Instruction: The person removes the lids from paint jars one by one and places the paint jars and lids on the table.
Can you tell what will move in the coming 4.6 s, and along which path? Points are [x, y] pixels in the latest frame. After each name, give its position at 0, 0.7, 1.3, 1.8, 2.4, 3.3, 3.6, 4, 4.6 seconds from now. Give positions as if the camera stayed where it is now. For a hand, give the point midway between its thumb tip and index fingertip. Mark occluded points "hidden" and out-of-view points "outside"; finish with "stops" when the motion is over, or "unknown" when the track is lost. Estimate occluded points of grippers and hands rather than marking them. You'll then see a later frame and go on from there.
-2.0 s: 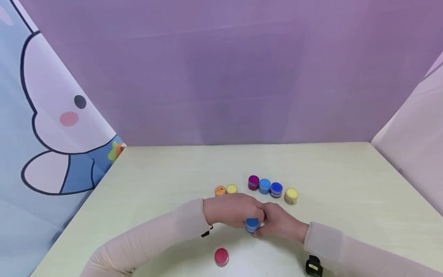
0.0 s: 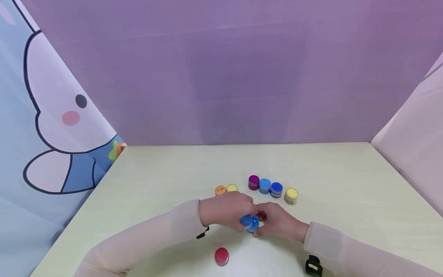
light blue paint jar: [254, 225] [255, 223] [253, 222] [252, 223] [252, 229] [253, 226] [252, 225] [238, 218] [210, 199]
light blue jar lid: [246, 221] [240, 241] [243, 254] stops
left hand: [246, 224] [242, 245] [241, 258] [241, 260] [251, 238] [257, 229] [256, 228] [238, 220] [210, 202]

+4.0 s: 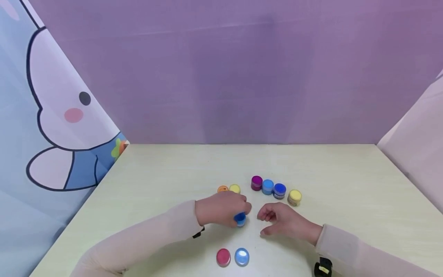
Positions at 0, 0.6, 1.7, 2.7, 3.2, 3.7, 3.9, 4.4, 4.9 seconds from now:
light blue paint jar: [240, 219] [211, 199] [208, 198] stops
orange paint jar: [223, 189] [223, 189] [223, 193] [230, 204] [248, 224] stops
left hand: [240, 221] [212, 202] [225, 194] [231, 207] [251, 226] stops
right hand: [258, 226] [257, 225] [257, 224] [257, 224] [253, 224] [248, 225] stops

